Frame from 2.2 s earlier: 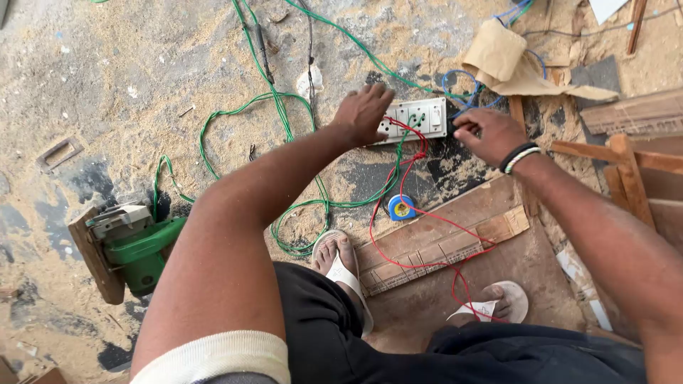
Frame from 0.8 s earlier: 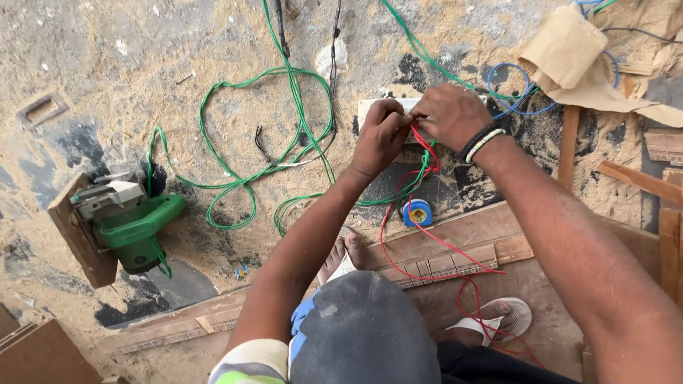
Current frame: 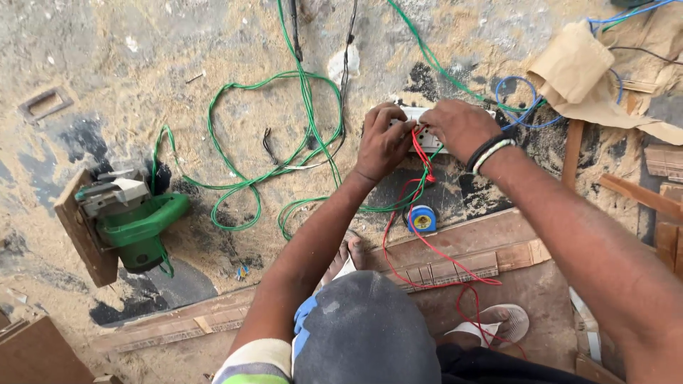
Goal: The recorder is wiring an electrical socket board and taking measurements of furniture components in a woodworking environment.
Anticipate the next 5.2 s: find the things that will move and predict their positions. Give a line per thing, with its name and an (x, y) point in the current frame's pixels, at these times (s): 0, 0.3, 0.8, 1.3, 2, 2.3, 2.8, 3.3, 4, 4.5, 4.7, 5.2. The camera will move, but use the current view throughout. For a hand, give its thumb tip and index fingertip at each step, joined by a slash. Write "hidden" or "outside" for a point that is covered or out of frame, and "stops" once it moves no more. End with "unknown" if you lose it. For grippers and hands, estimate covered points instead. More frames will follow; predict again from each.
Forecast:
red electrical wire: (426, 164) (430, 168) (429, 168) (430, 168) (437, 177) (444, 179) (449, 182) (449, 182) (438, 194) (443, 187) (450, 181) (451, 180)
left hand: (414, 133)/(412, 123) (415, 134)/(414, 124) (414, 135)/(414, 125) (416, 133)/(415, 123) (390, 160)/(376, 101) (387, 157)/(376, 102) (390, 159)/(382, 107) (388, 161)/(383, 110) stops
right hand: (432, 132)/(425, 121) (436, 132)/(437, 126) (431, 131)/(434, 127) (437, 131)/(431, 129) (416, 130)/(435, 124) (430, 137)/(439, 138) (464, 116)/(467, 99) (469, 157)/(472, 147) (426, 151)/(426, 153) (426, 140)/(432, 141) (429, 134)/(435, 134) (443, 144)/(446, 138)

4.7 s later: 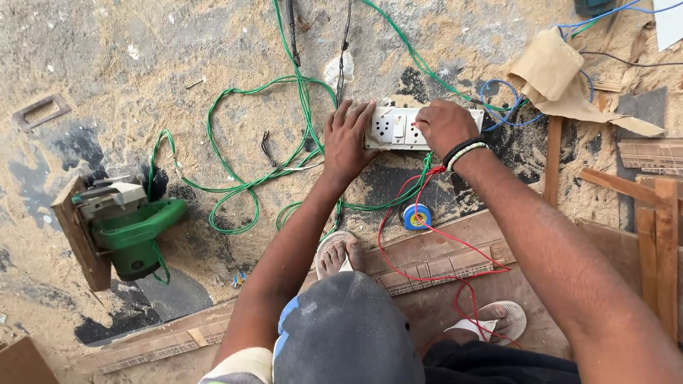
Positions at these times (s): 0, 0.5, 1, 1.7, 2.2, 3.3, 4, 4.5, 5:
blue and white tape measure: (417, 218) (417, 218) (417, 218) (417, 218) (417, 218) (417, 218) (400, 234) outside hidden
red electrical wire: (437, 170) (439, 167) (440, 167) (437, 168) (436, 166) (480, 327) stops
left hand: (376, 153)/(371, 102) (375, 152)/(369, 101) (374, 152)/(369, 100) (373, 154)/(368, 102) (382, 156)/(375, 104) (391, 169)/(379, 108) (412, 249)/(406, 231) outside unknown
right hand: (415, 124)/(420, 124) (428, 132)/(431, 126) (420, 127)/(428, 123) (419, 132)/(429, 126) (423, 138)/(434, 127) (496, 167)/(506, 153) (648, 351)/(642, 333) unknown

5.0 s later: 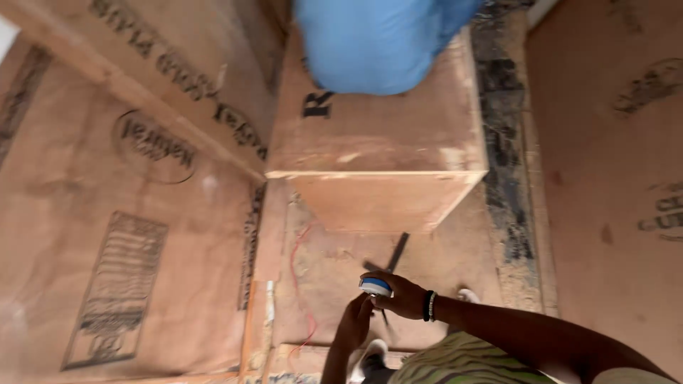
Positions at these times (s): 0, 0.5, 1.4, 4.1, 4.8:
blue and white tape measure: (375, 286) (542, 225) (612, 34) (532, 205) outside
left hand: (369, 298)/(380, 300) (529, 225)/(521, 228) outside (677, 90)/(661, 107) outside
right hand: (373, 301)/(363, 279) (549, 226)/(533, 210) (592, 54)/(590, 63) (541, 211)/(541, 207) outside

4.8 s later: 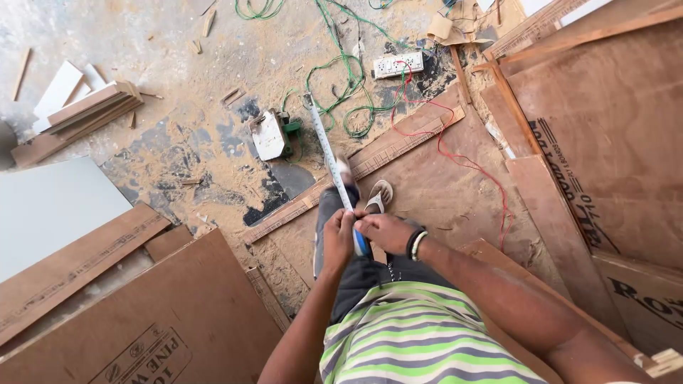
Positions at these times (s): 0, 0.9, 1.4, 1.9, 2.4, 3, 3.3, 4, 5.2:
blue and white tape measure: (359, 241) (355, 117) (364, 104) (374, 91) stops
red electrical wire: (448, 153) (418, 101) (415, 96) (416, 95) (419, 104) (419, 100) (419, 95) (410, 107) (426, 94)
left hand: (348, 208)/(360, 211) (356, 119)/(354, 122) (378, 111)/(376, 99) (388, 79)/(386, 56) (388, 80)/(386, 56) (386, 79)/(383, 56) (394, 73)/(383, 58) (394, 69)/(385, 58) (400, 68)/(391, 57)
right hand: (360, 221)/(364, 227) (399, 64)/(402, 62) (397, 61)/(397, 62) (395, 63)/(396, 61) (395, 65)/(398, 63) (397, 66)/(402, 65) (398, 64)/(402, 63) (394, 63)/(397, 62) (402, 62)/(406, 59)

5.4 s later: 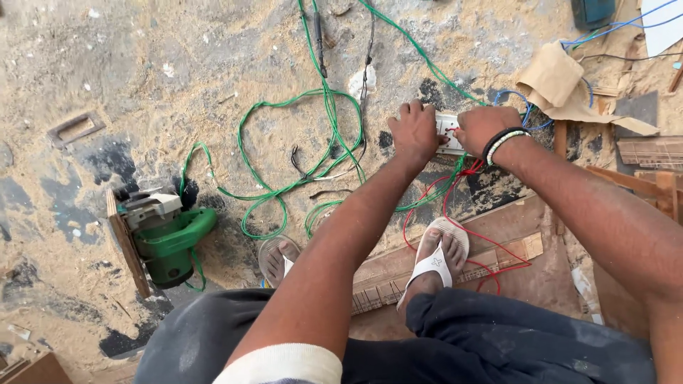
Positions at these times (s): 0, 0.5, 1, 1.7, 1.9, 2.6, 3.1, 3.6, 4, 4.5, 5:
red electrical wire: (473, 169) (474, 176) (478, 174) (403, 232) (406, 236) (431, 220) (445, 204) (466, 205) (448, 197) (445, 188) (452, 192)
left hand: (445, 143)/(431, 114) (446, 144)/(432, 113) (406, 143)/(397, 105) (425, 197)/(430, 186) (420, 195)/(419, 183) (424, 174)/(421, 169) (427, 166)/(419, 175) (440, 170)/(434, 162) (413, 148)/(399, 148) (409, 158)/(401, 148) (414, 163)/(402, 153)
right hand: (457, 137)/(467, 134) (465, 128)/(475, 134) (501, 152)/(504, 151) (444, 194)/(426, 191) (443, 193)/(426, 196) (452, 173)/(439, 179) (455, 166)/(444, 168) (451, 173)/(441, 178) (421, 159)/(423, 156) (423, 155)/(420, 170) (431, 162)/(427, 174)

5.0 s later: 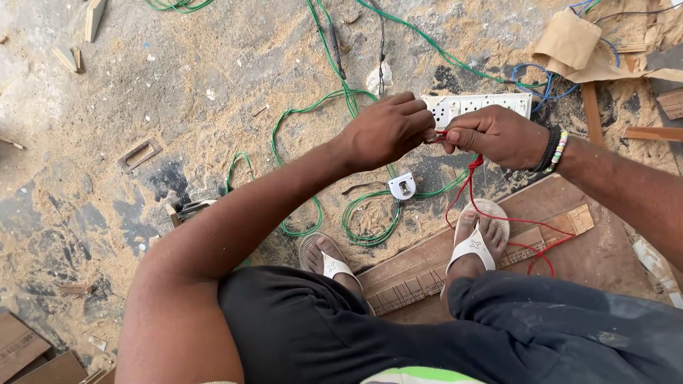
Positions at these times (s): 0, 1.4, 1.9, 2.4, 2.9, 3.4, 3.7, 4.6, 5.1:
red electrical wire: (476, 163) (476, 167) (475, 181) (472, 180) (477, 165) (480, 163) (476, 165) (461, 207) (466, 179)
left hand: (434, 139)/(421, 133) (431, 140)/(430, 153) (443, 147)/(443, 139) (430, 139)/(424, 133) (441, 128)/(436, 127) (448, 121)/(438, 146) (447, 125)/(446, 138) (436, 152)/(431, 149) (439, 133)/(431, 147)
right hand: (451, 137)/(450, 152) (448, 150)/(455, 165) (462, 143)/(467, 167) (458, 139)/(463, 164) (457, 124)/(456, 139) (472, 125)/(466, 138) (468, 124)/(463, 141) (445, 167)/(451, 189) (448, 148)/(449, 164)

